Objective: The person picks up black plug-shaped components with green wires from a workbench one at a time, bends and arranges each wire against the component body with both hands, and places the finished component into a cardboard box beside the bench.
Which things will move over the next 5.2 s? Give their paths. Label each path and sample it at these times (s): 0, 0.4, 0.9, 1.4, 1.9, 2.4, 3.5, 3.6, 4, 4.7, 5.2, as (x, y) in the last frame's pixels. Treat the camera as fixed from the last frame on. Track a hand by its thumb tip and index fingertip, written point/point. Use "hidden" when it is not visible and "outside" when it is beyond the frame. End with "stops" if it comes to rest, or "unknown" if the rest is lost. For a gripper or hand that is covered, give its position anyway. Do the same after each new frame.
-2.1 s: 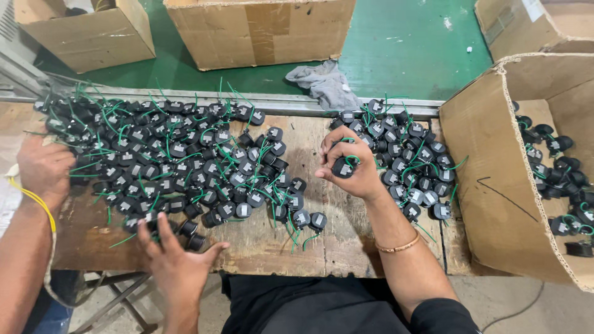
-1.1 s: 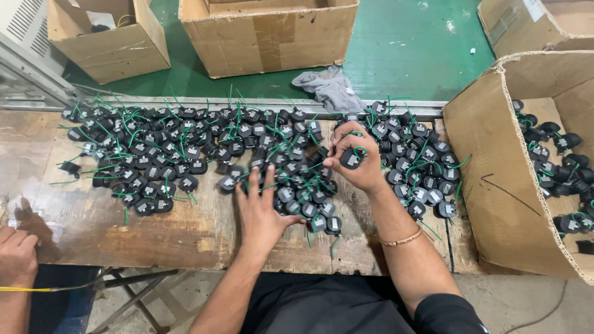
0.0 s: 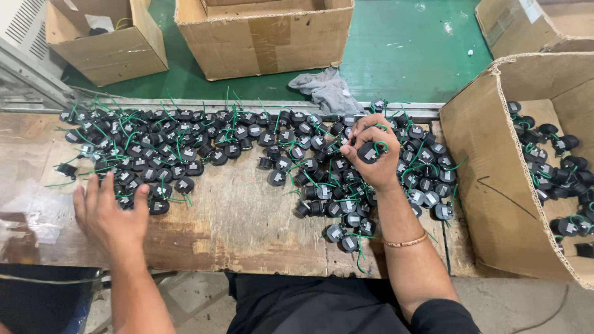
black plug with green wire: (368, 153) (360, 152) (357, 160) (589, 146) hidden hidden hidden hidden hidden hidden hidden
cluster of black plugs with green wires: (144, 181) (153, 174) (228, 178) (235, 186) (219, 211) stops
black plug with green wire: hidden hidden hidden hidden hidden (315, 161) (338, 174) (342, 171) (339, 176) (358, 165) (370, 162)
left hand: (146, 185)/(114, 174) (174, 173)/(149, 161) (250, 183)/(225, 172) (270, 186)/(253, 170) (339, 152)/(337, 140) (325, 157)/(328, 152) (318, 155)/(322, 154) (319, 159)/(321, 157) (337, 173)/(325, 165) (318, 167)/(321, 158) (322, 171)/(327, 168)
right hand: (339, 148)/(358, 149) (330, 148)/(351, 150) (329, 154)/(349, 156) outside (459, 121)/(497, 105) (372, 150)/(377, 133) (339, 186)/(342, 165) (343, 182)/(345, 161) (339, 186)/(343, 169) (347, 168)/(348, 148) (358, 160)/(357, 151)

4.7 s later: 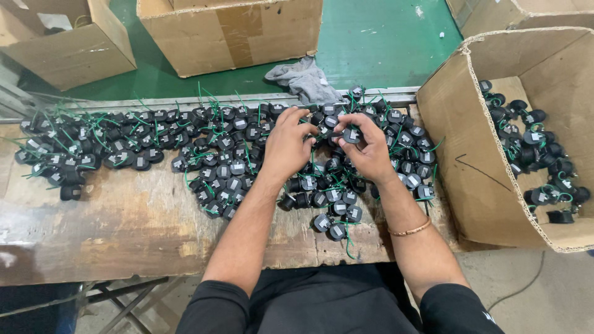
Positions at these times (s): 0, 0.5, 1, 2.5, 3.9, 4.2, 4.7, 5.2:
black plug with green wire: (352, 135) (364, 132) (364, 132) hidden hidden hidden hidden hidden
black plug with green wire: hidden hidden hidden (343, 145) (339, 148) (339, 144) (358, 136) (383, 136)
left hand: (312, 143)/(314, 133) (315, 147)/(320, 143) (318, 152)/(316, 146) (314, 121)/(301, 123) (328, 142)/(332, 131) (333, 144)/(328, 135) (322, 137)/(320, 134) (308, 138)/(320, 131)
right hand: (341, 140)/(340, 119) (351, 131)/(350, 121) (351, 131)/(351, 125) (332, 152)/(336, 136) (324, 160)/(331, 141) (324, 153)/(334, 138) (339, 141)/(350, 126) (358, 132)/(371, 124)

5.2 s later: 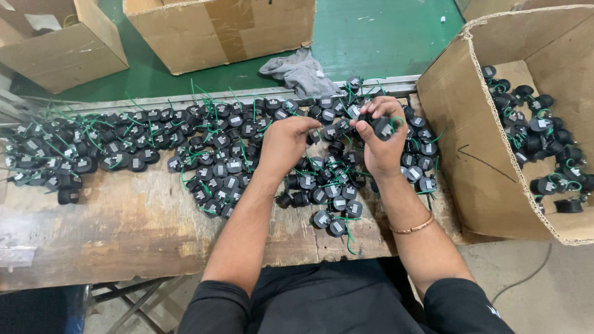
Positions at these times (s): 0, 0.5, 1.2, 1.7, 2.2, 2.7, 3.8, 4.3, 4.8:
black plug with green wire: (383, 128) (341, 154) (342, 151) (349, 148) (353, 149) (355, 151) (406, 125) (389, 120) (351, 141)
black plug with green wire: (313, 136) (321, 146) (325, 143) (331, 137) (336, 138) (339, 141) (395, 105) (377, 102) (331, 127)
black plug with green wire: hidden hidden hidden hidden hidden hidden (340, 129) (312, 130) (319, 146)
left hand: (306, 132)/(319, 125) (322, 128)/(317, 119) (328, 135)/(317, 130) (331, 141)/(329, 127) (327, 146)/(331, 139) (329, 146)/(328, 137) (334, 161)/(347, 138) (314, 127)/(307, 109) (319, 129)/(315, 122)
right hand: (357, 125)/(371, 116) (317, 163)/(319, 134) (321, 152)/(326, 132) (329, 147)/(333, 126) (332, 143)/(342, 125) (334, 144)/(344, 127) (394, 116)/(394, 98) (378, 114)/(374, 93) (332, 151)/(328, 113)

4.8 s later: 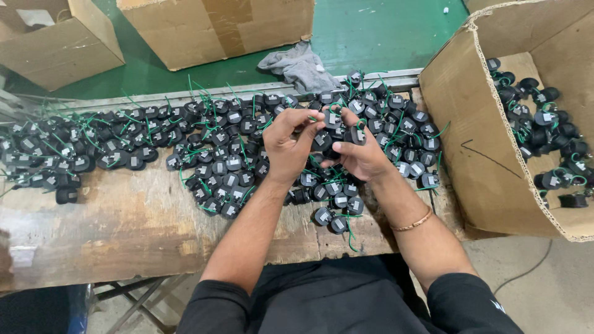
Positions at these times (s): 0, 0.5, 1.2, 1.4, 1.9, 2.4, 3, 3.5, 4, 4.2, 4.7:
black plug with green wire: (355, 136) (370, 130) (372, 134) (396, 124) (400, 117) (398, 116) (386, 115) (351, 133) (363, 132) (358, 137) (406, 116)
black plug with green wire: (334, 122) (351, 112) (352, 118) (383, 103) (393, 95) (391, 94) (375, 92) (340, 108) (358, 103) (352, 109) (408, 87)
black plug with green wire: (322, 141) (338, 135) (337, 138) (366, 122) (375, 111) (373, 109) (357, 100) (330, 117) (337, 114) (332, 117) (385, 91)
black plug with green wire: hidden hidden hidden hidden (321, 139) (315, 136) (322, 126) (323, 137) (332, 136) (328, 140) (372, 110)
left hand: (323, 123)/(318, 116) (330, 140)/(333, 128) (328, 126)/(322, 119) (331, 134)/(334, 127) (322, 144)/(319, 134) (325, 145)/(318, 126) (315, 120)/(311, 109) (317, 119)/(313, 110) (329, 130)/(320, 123) (327, 126)/(315, 125) (337, 131)/(330, 127)
right hand: (336, 146)/(331, 108) (350, 134)/(351, 99) (349, 138)/(352, 105) (380, 127)/(383, 90) (390, 116)/(395, 83) (388, 114)/(393, 81) (376, 111)/(375, 83) (335, 140)/(341, 97) (340, 140)/(359, 92) (333, 145)/(353, 94) (382, 118)/(418, 73)

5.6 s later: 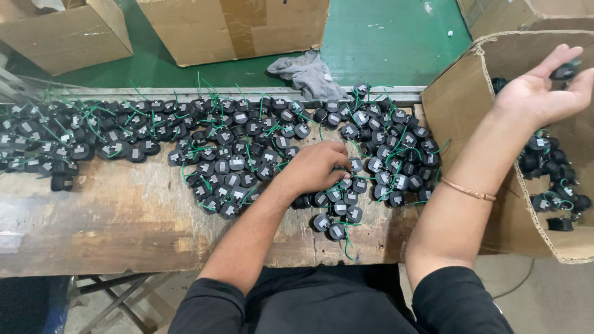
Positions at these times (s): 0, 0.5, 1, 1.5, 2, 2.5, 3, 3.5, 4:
black plug with green wire: (342, 167) (338, 151) (330, 147) (340, 137) (335, 148) (365, 136) (360, 137) (365, 133) (366, 131)
left hand: (345, 178)/(346, 171) (338, 144)/(336, 139) (320, 129)/(326, 124) (329, 137)/(333, 127) (332, 141)/(325, 135) (337, 151)/(340, 122) (340, 168)/(340, 156) (337, 160)/(340, 154) (338, 169)/(336, 160)
right hand: outside (363, 124)/(366, 107) (321, 162)/(322, 128) (327, 150)/(335, 126) (324, 156)/(328, 134) (346, 133)/(360, 111) (346, 133)/(348, 119) (346, 131)/(352, 116) (349, 128)/(354, 112)

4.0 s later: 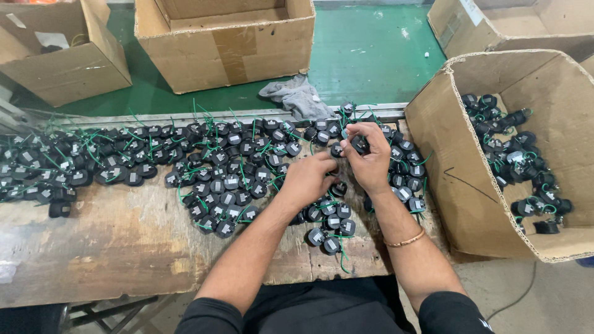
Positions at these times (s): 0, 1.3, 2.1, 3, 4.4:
black plug with green wire: (331, 173) (334, 159) (345, 149) (345, 150) hidden
black plug with green wire: hidden hidden (282, 138) (279, 144) (331, 169)
left hand: (335, 181)/(332, 173) (327, 151)/(331, 147) (294, 138)/(282, 125) (275, 152)/(279, 147) (319, 146)/(323, 144)
right hand: (343, 142)/(347, 127) (325, 171)/(325, 153) (332, 157)/(336, 140) (333, 154)/(330, 138) (322, 190)/(327, 158)

